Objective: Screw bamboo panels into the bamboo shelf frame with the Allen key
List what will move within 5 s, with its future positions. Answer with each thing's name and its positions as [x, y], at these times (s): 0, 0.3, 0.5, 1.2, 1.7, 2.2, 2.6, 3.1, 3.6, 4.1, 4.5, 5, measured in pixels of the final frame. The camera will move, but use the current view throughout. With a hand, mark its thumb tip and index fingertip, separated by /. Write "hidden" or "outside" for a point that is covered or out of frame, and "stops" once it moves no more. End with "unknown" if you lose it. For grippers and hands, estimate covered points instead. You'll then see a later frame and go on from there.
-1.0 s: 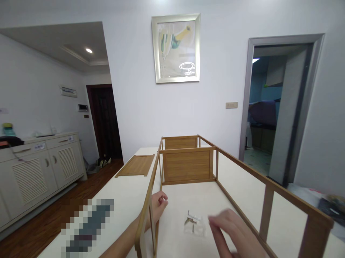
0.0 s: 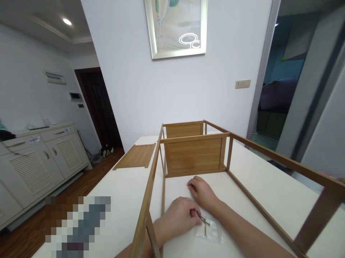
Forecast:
small brass-colored screw: [200, 216] [200, 219] [201, 218] [170, 185] [164, 172] [165, 172] [165, 172] [166, 174] [165, 176] [163, 179] stops
left hand: [199, 221]/[201, 217] [201, 224]/[203, 219] [201, 223]/[202, 221] [172, 185]/[172, 186] [162, 168]/[162, 172] [163, 170]/[165, 172] [165, 170]/[165, 173] [166, 169]/[166, 173] [166, 171]/[162, 173] [161, 178]/[162, 178] [162, 179]/[165, 179] [161, 178]/[163, 180]
right hand: [191, 185]/[188, 187] [191, 186]/[189, 188] [191, 186]/[189, 188] [191, 184]/[188, 186] [185, 176]/[185, 177] [184, 175]/[186, 180] [185, 175]/[187, 179] [181, 180]/[177, 179] [183, 176]/[183, 177] stops

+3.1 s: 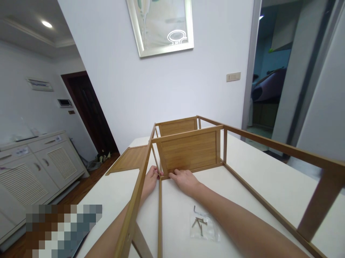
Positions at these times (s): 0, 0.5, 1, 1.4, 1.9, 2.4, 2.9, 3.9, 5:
left hand: [159, 168]/[160, 172] [159, 170]/[156, 173] [155, 178]/[157, 178] [156, 179]/[160, 178] [155, 178]/[158, 180] [156, 179]/[157, 181] [157, 177]/[160, 177] [158, 177]/[164, 175] [158, 177]/[164, 175]
right hand: [176, 178]/[172, 177] [178, 174]/[178, 175] stops

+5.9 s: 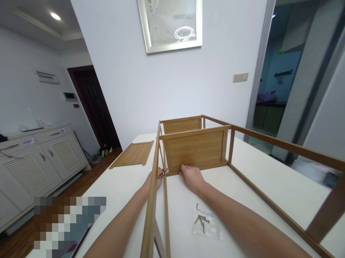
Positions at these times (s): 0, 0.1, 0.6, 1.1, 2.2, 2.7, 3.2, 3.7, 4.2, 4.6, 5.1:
right hand: [182, 171]/[183, 172] [182, 171]/[182, 172] [182, 171]/[182, 173] [182, 170]/[182, 173] [182, 170]/[182, 173] [182, 170]/[182, 173] [180, 173]/[179, 175] [173, 173]/[168, 171] [171, 173]/[167, 173] stops

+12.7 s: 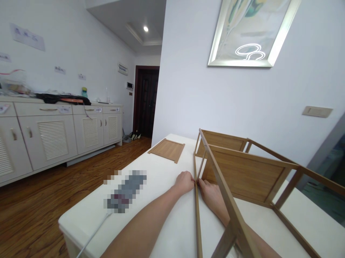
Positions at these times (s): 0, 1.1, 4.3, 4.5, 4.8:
small brass-colored screw: hidden [195, 183] [204, 196] [206, 203] [206, 202]
left hand: [192, 181]/[194, 183] [192, 183]/[194, 183] [200, 196]/[201, 198] [202, 199]/[203, 201] [203, 199]/[204, 202]
right hand: [203, 186]/[200, 185] [211, 187]/[207, 189] unknown

